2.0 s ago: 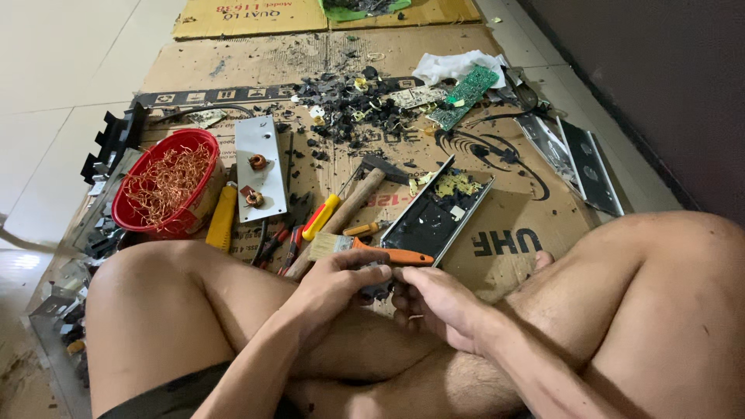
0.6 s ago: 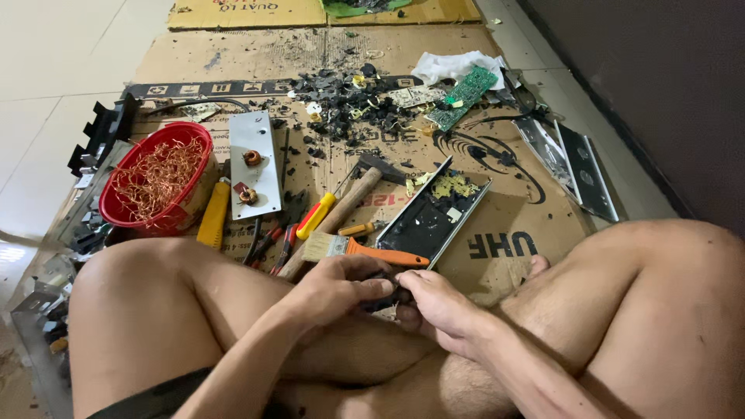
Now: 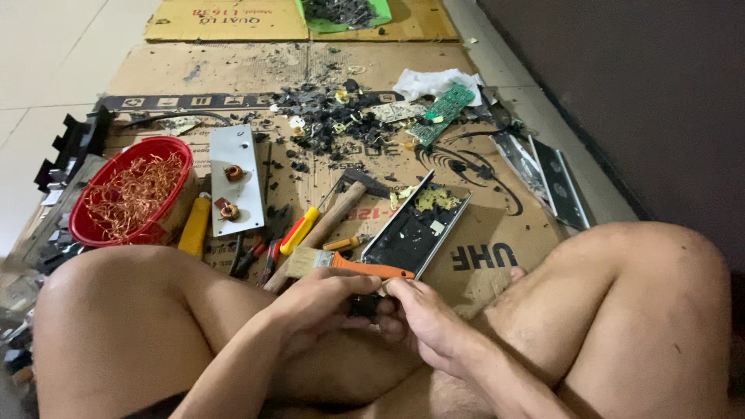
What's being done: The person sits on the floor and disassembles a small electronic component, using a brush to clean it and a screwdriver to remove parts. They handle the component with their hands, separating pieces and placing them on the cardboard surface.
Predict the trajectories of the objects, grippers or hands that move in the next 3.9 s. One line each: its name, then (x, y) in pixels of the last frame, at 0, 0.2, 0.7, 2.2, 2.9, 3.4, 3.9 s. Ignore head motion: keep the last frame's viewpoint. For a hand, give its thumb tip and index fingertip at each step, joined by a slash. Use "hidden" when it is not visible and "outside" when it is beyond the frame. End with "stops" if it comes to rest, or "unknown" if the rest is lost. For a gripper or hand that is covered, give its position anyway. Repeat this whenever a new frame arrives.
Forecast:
small black transformer component: (367, 305) (361, 295) (344, 297) (371, 273) (346, 257) (348, 256) (318, 247)
pale yellow tape strip: hidden hidden hidden (379, 265) (352, 249) (352, 248) (320, 237)
left hand: (379, 282)/(391, 286) (371, 270)/(377, 273) (357, 262)/(357, 279) (374, 249)/(381, 265) (339, 228)/(341, 233) (337, 229)/(344, 228) (304, 221)/(331, 234)
right hand: (383, 290)/(382, 293) (381, 273)/(375, 286) (360, 264)/(344, 281) (364, 280)/(371, 268) (394, 318)/(404, 310) (349, 293)/(338, 300) (334, 273)/(335, 268)

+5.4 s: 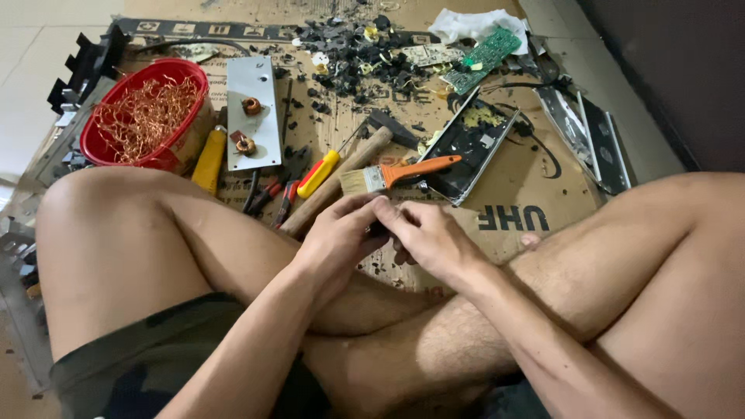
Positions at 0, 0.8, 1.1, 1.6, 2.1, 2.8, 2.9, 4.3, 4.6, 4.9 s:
small black transformer component: (377, 230) (388, 211) (385, 206) (352, 201) (341, 200) (216, 117) (226, 120) hidden (253, 121) (253, 121)
pale yellow tape strip: hidden (404, 203) (410, 200) (439, 187) (425, 207) (406, 235) (405, 237) (400, 242) stops
left hand: (402, 201)/(386, 194) (382, 185)/(392, 196) (372, 178)/(387, 193) (332, 177)/(354, 194) (336, 163)/(345, 197) (252, 117)/(228, 133) (246, 120)/(224, 133) (285, 139)/(275, 132) (335, 208)/(322, 200) (311, 198)/(299, 197)
right hand: (380, 200)/(392, 235) (410, 199)/(416, 217) (428, 188)/(434, 206) (453, 184)/(446, 200) (416, 225)/(401, 223) (415, 220)/(401, 228) (416, 221)/(399, 225) (439, 204)/(445, 214) (443, 197)/(449, 195) (444, 217)/(446, 210)

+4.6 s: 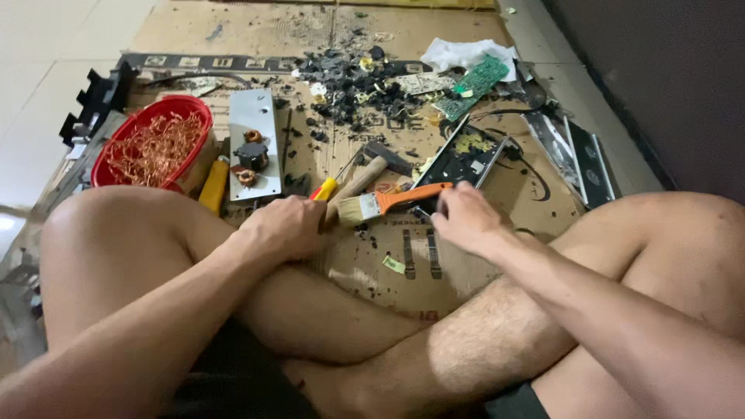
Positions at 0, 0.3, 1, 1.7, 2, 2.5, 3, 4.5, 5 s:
orange-handled paintbrush: (387, 203) (387, 203) (387, 203) (401, 248) (389, 253) (365, 215) (400, 186) (230, 212) (199, 180)
black metal casing tray with silver sides: (461, 166) (462, 165) (458, 169) (450, 179) (450, 179) (465, 174) (482, 164) stops
wooden-handled hammer: (350, 193) (350, 193) (350, 193) (350, 193) (350, 193) (350, 193) (350, 193) (345, 192) (306, 112)
amber-handled flat screwdriver: hidden (398, 199) (398, 199) (398, 199) (398, 199) (398, 199) hidden (439, 217) (430, 216)
left hand: (330, 231)/(318, 223) (308, 220)/(297, 218) (305, 225)/(295, 230) (412, 259)/(406, 261) (394, 254)/(391, 252) (363, 229)/(370, 224) (407, 201)/(406, 195) (321, 241)/(294, 228) (301, 169)/(277, 160)
right hand: (435, 218)/(441, 215) (436, 237)/(439, 230) (453, 238)/(455, 220) (470, 147)/(474, 156) (467, 194)/(469, 202) (467, 260)/(460, 256) (493, 257)/(486, 245) (424, 230)/(426, 230) (420, 224)/(421, 229)

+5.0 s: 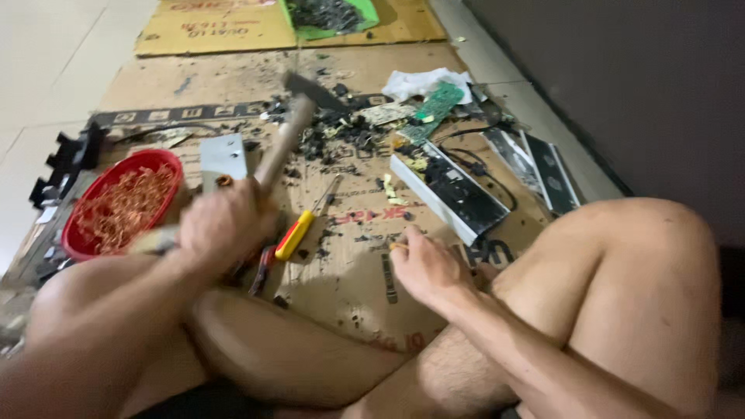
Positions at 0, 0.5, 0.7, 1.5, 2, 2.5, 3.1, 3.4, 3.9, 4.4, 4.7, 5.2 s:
orange-handled paintbrush: (175, 237) (219, 188) (221, 185) (220, 179) (299, 237) (301, 181) (299, 204) (318, 265) (327, 195) (361, 184) (394, 236) (378, 261)
wooden-handled hammer: (275, 161) (212, 174) (210, 183) (207, 179) stops
amber-handled flat screwdriver: (398, 247) (401, 254) (401, 254) (415, 264) (467, 211) (457, 213) (455, 219) (455, 221) (461, 214) (462, 216) (454, 224) (452, 222)
left hand: (275, 214)/(252, 208) (219, 195)/(202, 206) (219, 190)/(204, 206) (217, 188)/(195, 194) (308, 204)/(298, 221) (325, 169)/(314, 184) (323, 188)/(307, 208) (334, 229)/(325, 251) (342, 178)/(339, 192) (384, 187)/(380, 182) (390, 215)/(386, 209) (374, 215)/(374, 226)
right hand: (395, 253)/(398, 258) (402, 252)/(402, 256) (403, 254)/(402, 256) (413, 265)/(419, 293) (454, 221)/(469, 238) (436, 226)/(452, 241) (440, 229)/(452, 243) (440, 230)/(450, 242) (445, 223)/(454, 235) (445, 226)/(457, 234) (443, 231)/(455, 237) (446, 234)/(454, 238)

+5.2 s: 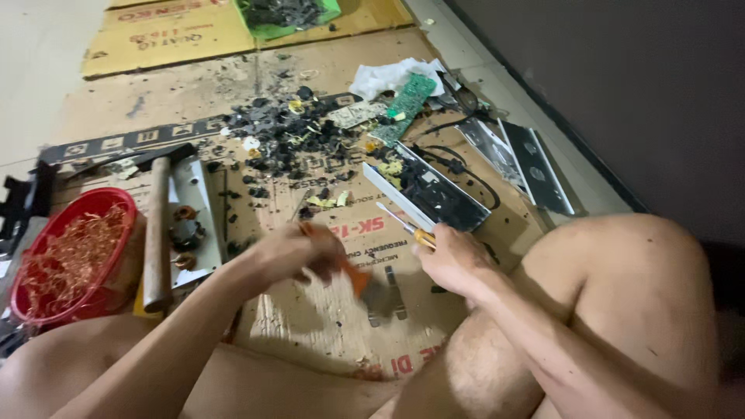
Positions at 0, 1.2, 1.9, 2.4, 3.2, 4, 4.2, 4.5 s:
orange-handled paintbrush: (356, 279) (324, 316) (298, 232) (302, 293) (296, 291) (299, 295) stops
amber-handled flat screwdriver: (425, 239) (419, 243) (412, 262) (403, 293) (383, 275) (443, 328) (444, 334) (401, 269)
left hand: (340, 241)/(343, 250) (320, 302)/(328, 292) (301, 243)/(309, 227) (314, 338)/(316, 318) (320, 324)/(319, 299) (304, 331)/(311, 309) stops
right hand: (421, 251)/(432, 251) (411, 267)/(423, 263) (410, 280)/(420, 275) (395, 306)/(417, 301) (374, 284)/(385, 288) (445, 359)/(458, 350) (424, 357)/(445, 349) (374, 268)/(373, 271)

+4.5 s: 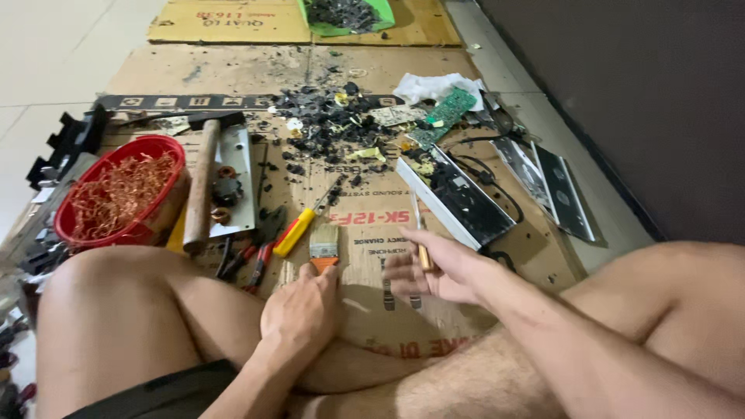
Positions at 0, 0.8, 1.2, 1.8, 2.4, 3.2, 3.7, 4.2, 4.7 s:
orange-handled paintbrush: (324, 263) (438, 338) hidden hidden hidden (327, 213) (398, 252) (393, 278) (324, 245)
amber-handled flat screwdriver: (424, 255) (442, 216) (451, 218) (449, 213) (446, 232) (427, 263) (449, 237) (442, 237) (441, 244)
left hand: (323, 292)/(333, 280) (421, 313)/(414, 316) (462, 300)/(456, 293) (474, 311)/(462, 305) (439, 306)/(431, 307) (327, 222)/(315, 231) (391, 262)/(391, 257) (380, 269)/(384, 265) (321, 257)/(321, 256)
right hand: (398, 249)/(395, 254) (412, 206)/(417, 245) (421, 210)/(425, 248) (417, 203)/(425, 239) (420, 225)/(433, 254) (416, 274)/(427, 285) (422, 240)/(435, 259) stops

